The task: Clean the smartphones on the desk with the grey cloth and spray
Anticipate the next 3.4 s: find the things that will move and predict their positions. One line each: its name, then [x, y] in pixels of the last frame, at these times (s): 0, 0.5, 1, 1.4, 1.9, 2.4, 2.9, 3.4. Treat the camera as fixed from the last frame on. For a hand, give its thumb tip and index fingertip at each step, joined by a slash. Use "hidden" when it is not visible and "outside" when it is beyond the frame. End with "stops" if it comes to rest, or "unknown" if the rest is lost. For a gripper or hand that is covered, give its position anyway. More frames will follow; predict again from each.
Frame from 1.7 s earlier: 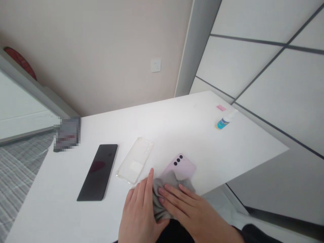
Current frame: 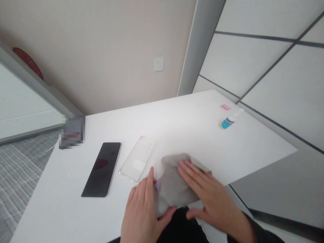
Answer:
grey cloth: [180, 181] [171, 177] [179, 178] [174, 177] [169, 181] [168, 186] [177, 162] [166, 185]
lilac smartphone: [173, 179] [174, 182] [174, 185] [171, 183] [172, 186] [169, 190] [172, 178] [173, 184]
left hand: [164, 201]/[152, 168] [164, 201]/[154, 167] [161, 201]/[149, 167] [154, 193]/[164, 188] [156, 195]/[163, 200] [156, 194]/[164, 199] [157, 194]/[163, 193] [155, 195]/[161, 205]
right hand: [177, 217]/[173, 174] [167, 196]/[159, 174] [174, 184]/[170, 181] [172, 187]/[165, 173] [165, 200]/[163, 177] [161, 210]/[161, 174] [165, 198]/[166, 162] [163, 219]/[157, 179]

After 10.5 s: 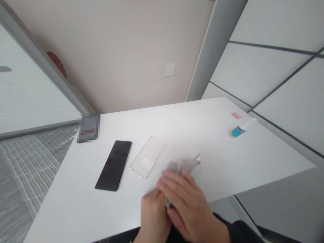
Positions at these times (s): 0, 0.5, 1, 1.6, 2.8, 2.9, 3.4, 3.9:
grey cloth: [178, 177] [187, 161] [186, 163] [189, 163] [178, 172] [173, 178] [175, 200] [174, 204]
lilac smartphone: [181, 184] [181, 179] [182, 178] [182, 178] [176, 180] [177, 182] [165, 213] [170, 210]
left hand: [169, 188]/[176, 196] [171, 185]/[176, 188] [172, 187]/[177, 189] [171, 189]/[177, 185] [172, 188]/[175, 193] [171, 188]/[174, 198] [170, 202]/[176, 199] [179, 193]/[177, 207]
right hand: [175, 192]/[165, 172] [174, 191]/[171, 159] [174, 200]/[173, 160] [172, 200]/[174, 160] [169, 194]/[166, 171] [167, 202]/[162, 174] [182, 208]/[164, 188] [165, 235]/[153, 202]

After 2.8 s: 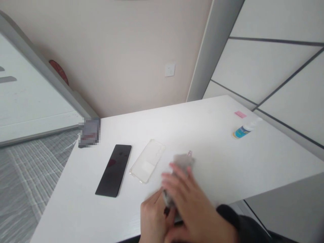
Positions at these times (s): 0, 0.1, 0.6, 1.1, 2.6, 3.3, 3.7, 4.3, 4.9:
grey cloth: [178, 177] [173, 183] [173, 211] [171, 217] [172, 214] [170, 216] [172, 212] [179, 209] [188, 204]
lilac smartphone: [177, 185] [178, 187] [164, 224] [170, 218] hidden hidden hidden [178, 203] [175, 197]
left hand: [173, 194]/[176, 198] [171, 193]/[175, 204] [169, 211]/[175, 209] [180, 201]/[177, 214] unknown
right hand: [169, 200]/[166, 176] [167, 210]/[162, 179] [181, 220]/[162, 197] outside/[150, 212] outside/[150, 199] [170, 221]/[161, 182] outside/[152, 190] [180, 204]/[162, 187] [188, 186]/[164, 188]

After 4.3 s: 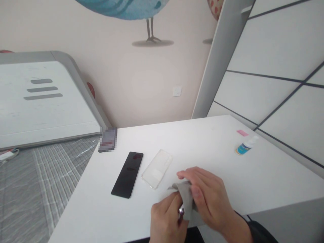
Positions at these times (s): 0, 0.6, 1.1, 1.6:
grey cloth: [188, 200] [195, 201] [167, 192] [153, 198]
lilac smartphone: [186, 208] [183, 199] [163, 191] [148, 199]
left hand: [179, 206]/[187, 215] [182, 196]/[182, 190] unknown
right hand: [189, 194]/[174, 184] [195, 185]/[175, 188] [156, 205]/[156, 179] [141, 223]/[133, 194]

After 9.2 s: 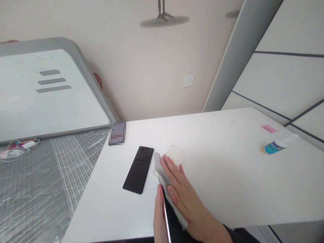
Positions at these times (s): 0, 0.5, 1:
grey cloth: [168, 189] [158, 195] [163, 203]
right hand: [162, 205]/[158, 175] [156, 215]/[153, 177] [162, 221]/[158, 185]

